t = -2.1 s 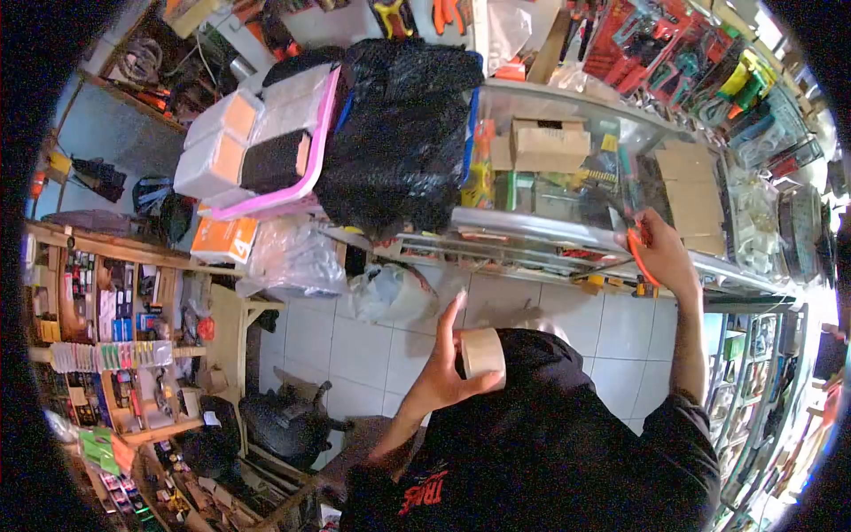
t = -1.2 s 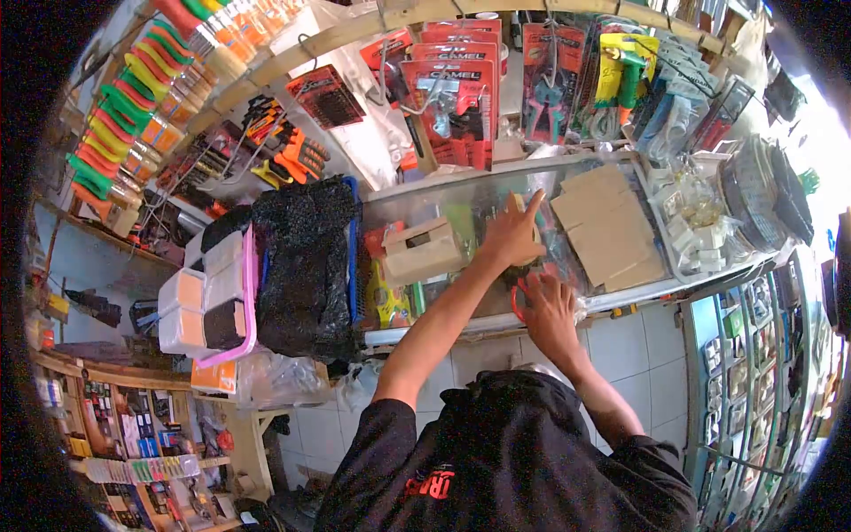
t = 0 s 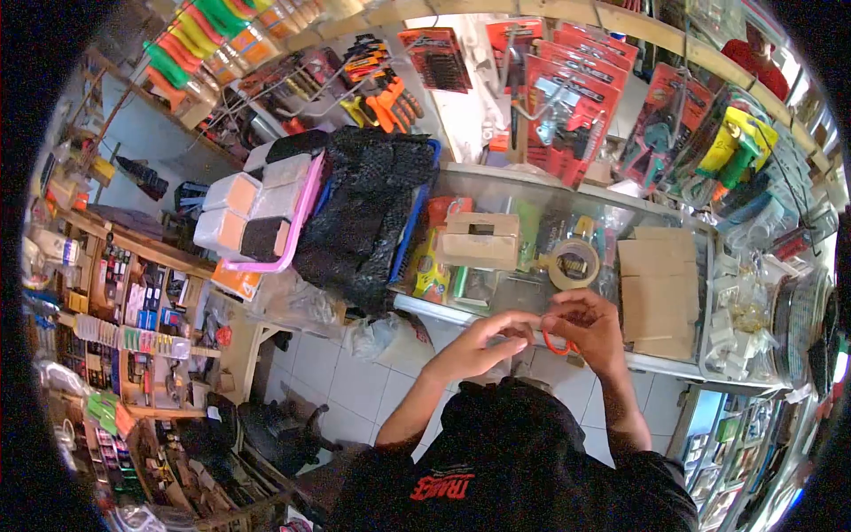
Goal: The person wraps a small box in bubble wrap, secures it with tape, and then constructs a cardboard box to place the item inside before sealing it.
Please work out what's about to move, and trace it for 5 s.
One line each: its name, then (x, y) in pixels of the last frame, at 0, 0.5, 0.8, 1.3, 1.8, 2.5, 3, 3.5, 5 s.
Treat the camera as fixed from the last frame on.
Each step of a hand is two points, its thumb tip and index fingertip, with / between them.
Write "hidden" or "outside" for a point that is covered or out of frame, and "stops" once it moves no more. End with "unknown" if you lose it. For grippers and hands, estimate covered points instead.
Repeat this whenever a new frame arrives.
small cardboard box: (480, 241) (480, 241) (480, 241) (482, 240) (466, 258) stops
left hand: (524, 345)/(538, 320) (472, 301)/(465, 272) (475, 275)/(456, 232) (466, 247)/(456, 218) (448, 262)/(439, 232) (441, 266)/(427, 248) (441, 267)/(431, 252) (440, 266)/(429, 249) (489, 296)/(488, 267)
right hand: (551, 322)/(557, 297) (537, 295)/(542, 281) (523, 261)/(532, 238) (505, 240)/(527, 215) (496, 258)/(513, 243) (493, 289)/(513, 271) (496, 282)/(515, 265) (498, 275)/(517, 260) (518, 295)/(520, 275)

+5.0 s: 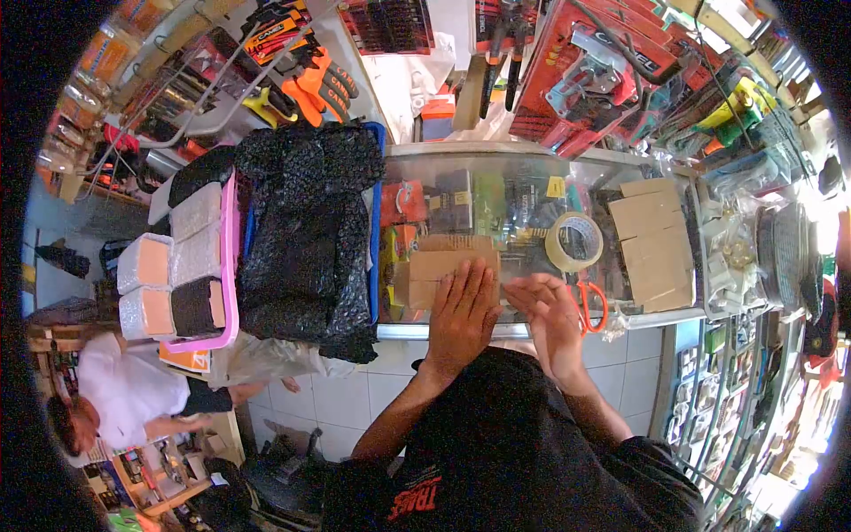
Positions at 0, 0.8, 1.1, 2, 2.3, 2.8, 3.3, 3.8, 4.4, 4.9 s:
right hand: (544, 305)/(535, 276) (533, 300)/(524, 280) (532, 295)/(525, 280) (507, 274)/(504, 288) (502, 275)/(503, 285) (502, 277)/(502, 285) (501, 281)/(496, 301) (503, 283)/(503, 302) (501, 280)/(499, 293) (501, 278)/(496, 290)

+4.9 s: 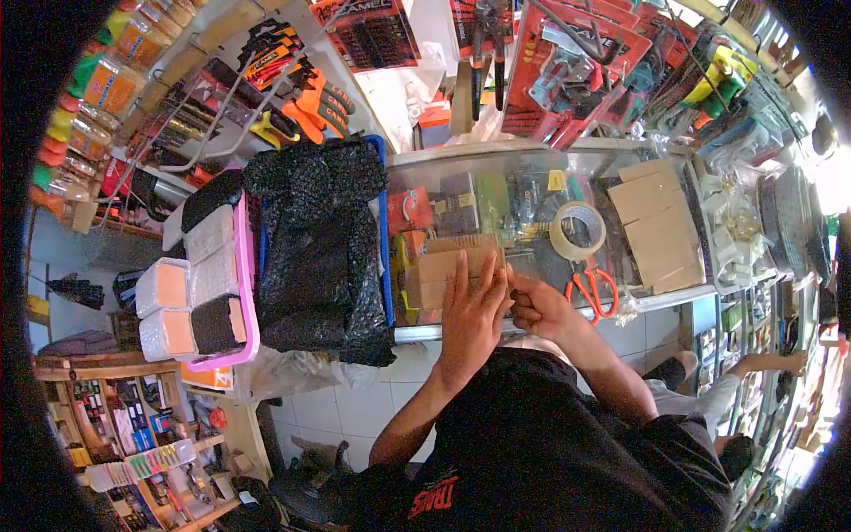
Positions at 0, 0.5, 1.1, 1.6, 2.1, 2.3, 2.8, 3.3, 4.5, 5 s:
small cardboard box: (461, 274) (459, 273) (457, 285) (460, 278) (457, 277) (458, 276) (456, 276) (458, 276) (488, 272) (471, 264)
left hand: (508, 301)/(506, 269) (503, 302)/(504, 266) (502, 306)/(471, 251) (480, 311)/(455, 265) (483, 308)/(458, 263) (484, 308)/(460, 262) (484, 307)/(465, 262) (485, 305)/(466, 262) (489, 323)/(449, 279) (483, 317)/(459, 283)
right hand: (509, 272)/(505, 284) (513, 269)/(507, 290) (547, 254)/(539, 281) (504, 271)/(516, 279) (501, 275)/(504, 275) (510, 269)/(514, 285) (504, 275)/(513, 276) (500, 275)/(512, 276) (518, 301)/(536, 251) (507, 291)/(509, 248)

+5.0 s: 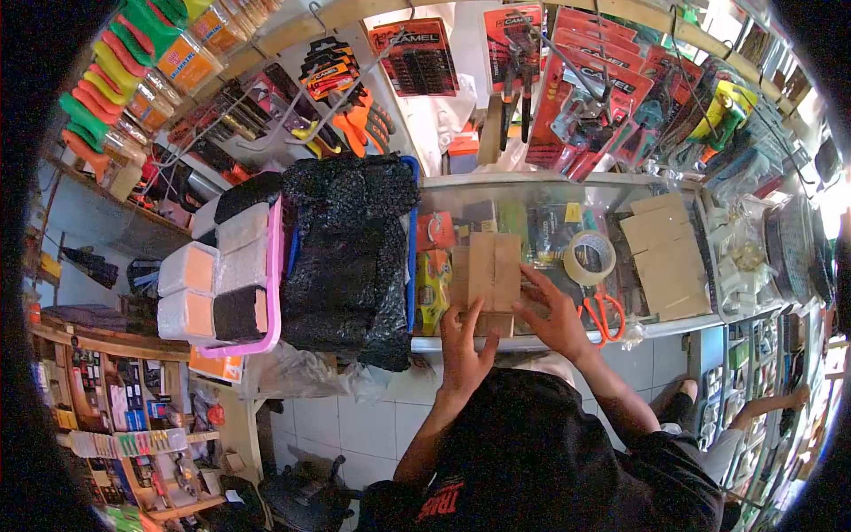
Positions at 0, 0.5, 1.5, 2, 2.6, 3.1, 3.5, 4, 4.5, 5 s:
roll of clear packing tape: (589, 257) (589, 257) (589, 257) (589, 257) (589, 257) (586, 257) (556, 312) (519, 337) (500, 373) (499, 370)
small cardboard box: (492, 275) (498, 273) (498, 274) (500, 273) (494, 257) (492, 245) stops
left hand: (497, 331)/(478, 296) (515, 334)/(521, 299) (516, 335)/(519, 298) (522, 333)/(522, 296) (515, 318)/(515, 277) (514, 319)/(513, 291) (500, 350)/(501, 280) (484, 330)/(487, 313) (478, 358)/(474, 358) (477, 349)/(470, 348)
right hand: (521, 308)/(525, 268) (531, 312)/(534, 299) (568, 299)/(566, 302) (637, 332)/(640, 330) (623, 311)/(627, 302) (599, 290)/(600, 277) (580, 351)/(580, 336) (549, 371)/(546, 361) (514, 411)/(516, 381) (497, 401)/(496, 369)

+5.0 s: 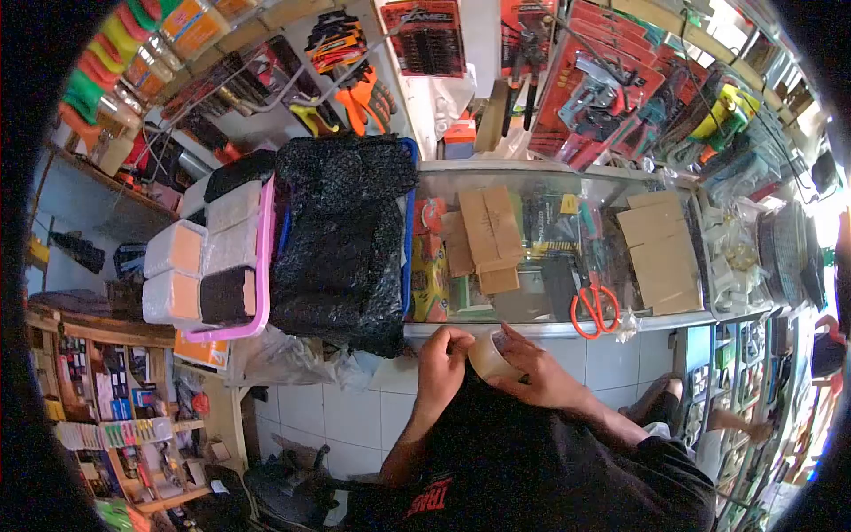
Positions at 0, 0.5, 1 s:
roll of clear packing tape: (495, 358) (522, 356) (519, 380)
left hand: (473, 336)/(465, 335) (460, 341)/(473, 313) (508, 366)/(510, 351)
right hand: (494, 389)/(493, 356) (545, 339)/(519, 333) (536, 332)/(503, 352)

